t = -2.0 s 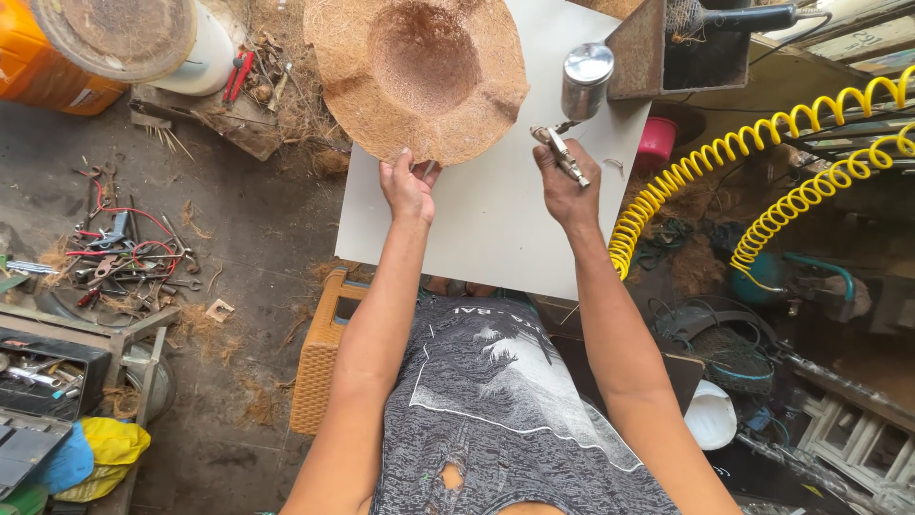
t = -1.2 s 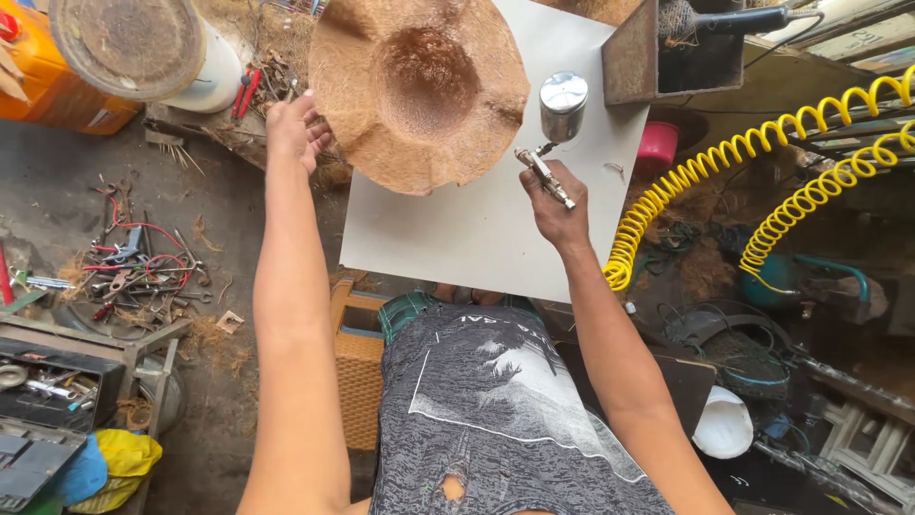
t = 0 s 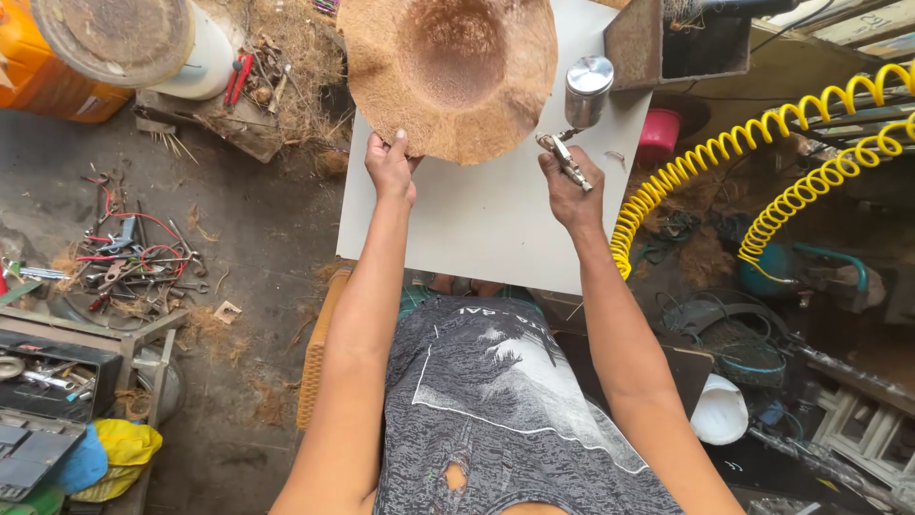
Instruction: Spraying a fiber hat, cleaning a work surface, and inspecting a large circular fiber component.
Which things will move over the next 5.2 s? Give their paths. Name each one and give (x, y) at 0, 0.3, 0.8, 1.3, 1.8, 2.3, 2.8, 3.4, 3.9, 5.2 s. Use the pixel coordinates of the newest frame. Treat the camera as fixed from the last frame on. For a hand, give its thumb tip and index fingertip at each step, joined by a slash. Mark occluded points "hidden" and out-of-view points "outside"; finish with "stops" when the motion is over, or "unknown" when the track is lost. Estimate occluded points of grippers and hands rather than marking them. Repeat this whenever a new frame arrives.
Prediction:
metal spray gun with cup: (575, 126) (550, 135) (582, 129) (565, 142) (595, 124) (535, 123) (578, 107) (537, 138) (562, 138) (559, 154)
left hand: (401, 133)/(391, 125) (403, 132)/(392, 125) (407, 130)/(396, 125) (418, 126)/(408, 124) (436, 140)/(424, 137) (455, 152)/(444, 151) (460, 151)/(449, 150) (473, 147)/(459, 151) (346, 89)/(350, 100) (442, 150)/(424, 140)
right hand: (543, 148)/(553, 164) (518, 161)/(531, 176) (548, 151)/(556, 172) (531, 167)/(543, 185) (558, 147)/(566, 167) (497, 151)/(513, 166) (534, 126)/(546, 143) (503, 163)/(513, 174) (530, 163)/(537, 174) (524, 178)/(537, 194)

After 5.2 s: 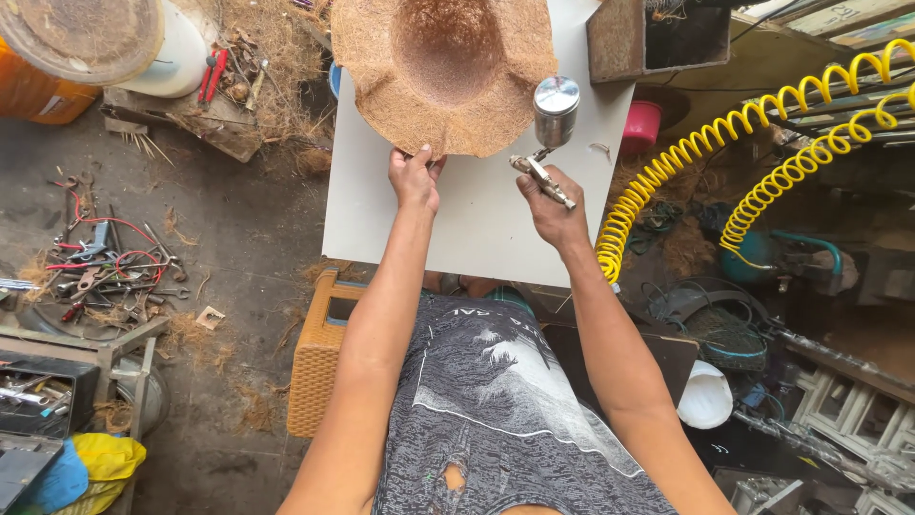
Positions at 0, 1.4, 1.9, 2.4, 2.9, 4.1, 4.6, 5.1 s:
brown coconut fiber hat: (445, 51) (448, 52) (462, 61) (446, 54) (446, 43) stops
metal spray gun with cup: (548, 147) (567, 83) (549, 103) (563, 127) (559, 137) (553, 141) (590, 128) (576, 132)
left hand: (429, 146)/(409, 136) (407, 132)/(392, 104) (426, 142)/(410, 119) (428, 144)/(406, 126) (457, 140)/(430, 127) (402, 131)/(390, 126) (407, 133)/(395, 128) (419, 134)/(405, 129)
right hand: (513, 172)/(526, 188) (526, 107)/(536, 120) (514, 123)/(525, 145) (530, 154)/(540, 170) (526, 162)/(536, 180) (518, 163)/(528, 184) (552, 146)/(563, 167) (534, 152)/(546, 173)

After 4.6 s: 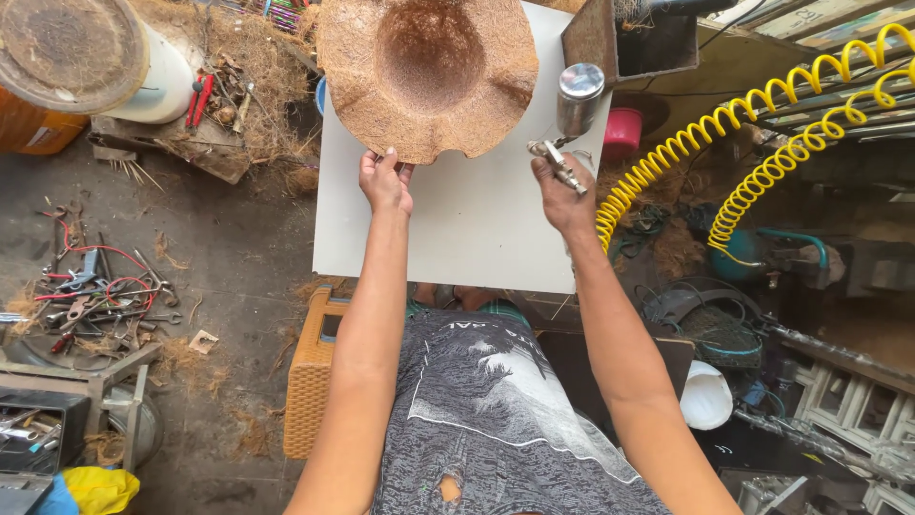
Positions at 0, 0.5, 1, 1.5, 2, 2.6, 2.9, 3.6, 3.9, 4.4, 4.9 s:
brown coconut fiber hat: (427, 59) (428, 58) (429, 62) (433, 63) (434, 62) (435, 61) (432, 58) (436, 62) (441, 60) (448, 60) (451, 61)
metal spray gun with cup: (568, 134) (554, 139) (546, 145) (540, 146) (551, 146) (538, 158) (568, 151) (585, 147) (560, 148) (549, 146) (527, 155)
left hand: (392, 148)/(380, 143) (403, 148)/(390, 144) (358, 136)/(345, 139) (373, 128)/(365, 125) (385, 138)/(378, 134) (390, 140)/(383, 137) (395, 141)/(387, 138) (345, 115)/(334, 118) (362, 111)/(354, 105) (382, 116)/(380, 121) (408, 133)/(403, 138)
right hand: (532, 154)/(544, 174) (514, 160)/(528, 180) (513, 167)/(520, 179) (509, 165)/(520, 182) (519, 168)/(530, 187) (508, 180)/(518, 197) (535, 170)/(543, 189) (547, 164)/(549, 180) (528, 173)/(530, 185) (520, 170)/(526, 185) (499, 180)/(510, 192)

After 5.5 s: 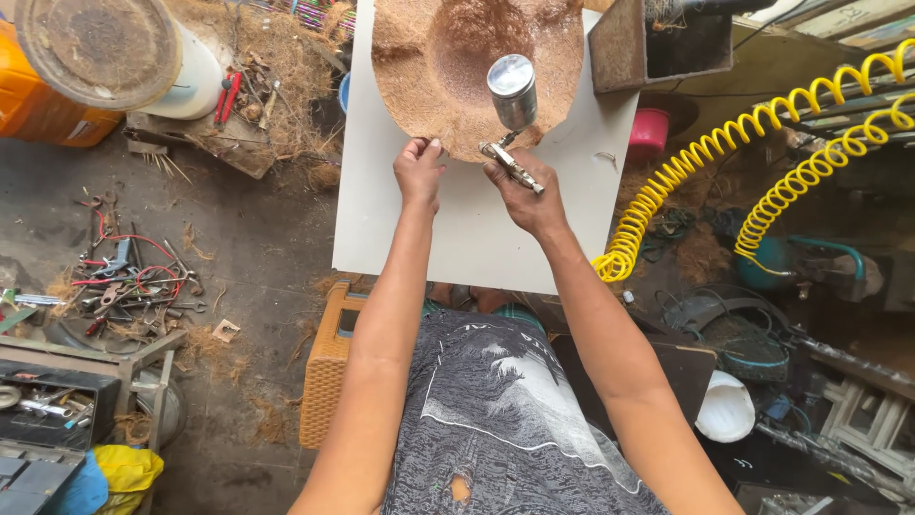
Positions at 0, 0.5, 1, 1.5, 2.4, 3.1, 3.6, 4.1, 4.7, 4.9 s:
brown coconut fiber hat: (476, 54) (484, 62) (488, 61) (490, 54) (461, 56) (480, 187) (516, 219) (543, 204) (536, 215) (486, 233)
metal spray gun with cup: (512, 132) (510, 88) (562, 105) (622, 86) outside (798, 24) (756, 30) (731, 45) (742, 37) (742, 37)
left hand: (438, 142)/(436, 144) (425, 144)/(424, 142) (418, 134)/(419, 131) (416, 115)/(421, 110) (415, 78)/(415, 67) (381, 224)/(375, 213) (422, 276)/(412, 263) (447, 271)/(438, 256) (447, 277)/(443, 267) (406, 293)/(400, 287)
right hand: (477, 156)/(492, 168) (474, 114)/(482, 119) (529, 119)/(541, 137) (584, 96)/(589, 116) (867, 111)/(865, 124) (740, 65)/(764, 55) (705, 71)/(732, 63) (684, 79)/(694, 74) (659, 168)/(667, 160) (632, 209)/(634, 202)

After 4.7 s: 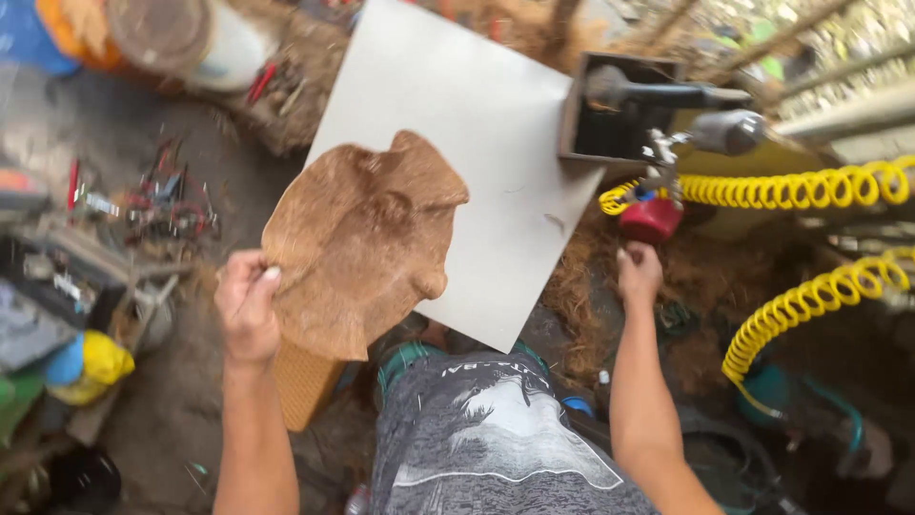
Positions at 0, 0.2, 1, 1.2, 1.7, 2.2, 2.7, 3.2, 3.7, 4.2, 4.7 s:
brown coconut fiber hat: (366, 243) (303, 240) outside (18, 489) outside outside outside outside outside outside outside
left hand: (273, 272)/(274, 263) (216, 271)/(216, 265) (7, 407)/(11, 401) outside/(6, 490) outside outside outside outside outside outside outside
right hand: (619, 250)/(630, 244) (578, 281)/(583, 276) (252, 267)/(239, 249) (177, 339)/(129, 333) (241, 407)/(238, 396) (250, 395)/(244, 388) (245, 359)/(246, 347) (71, 378)/(96, 376) outside outside outside

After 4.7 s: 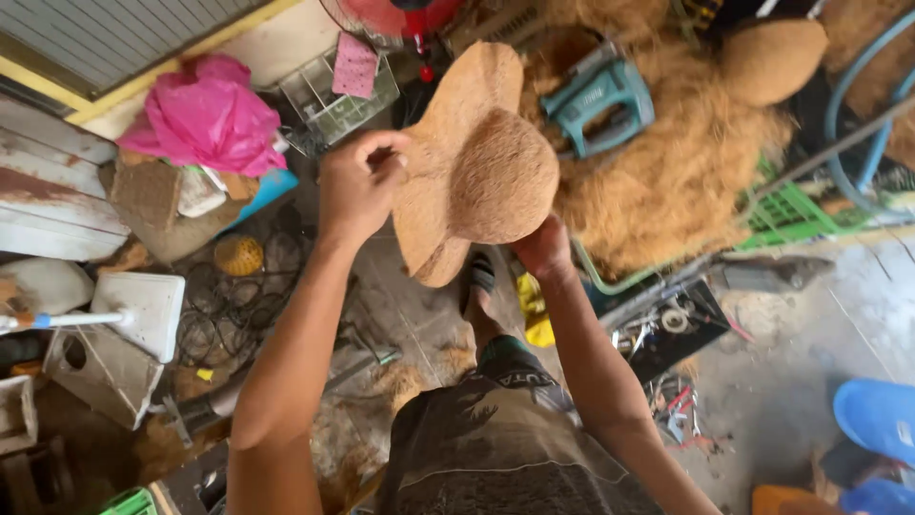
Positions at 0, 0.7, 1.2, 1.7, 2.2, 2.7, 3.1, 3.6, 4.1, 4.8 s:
brown coconut fiber hat: (479, 169) (404, 34) outside outside outside outside outside outside outside outside
left hand: (401, 161)/(407, 143) outside outside outside outside outside outside outside outside outside
right hand: (534, 199)/(516, 190) (499, 25)/outside outside outside outside outside outside outside outside outside

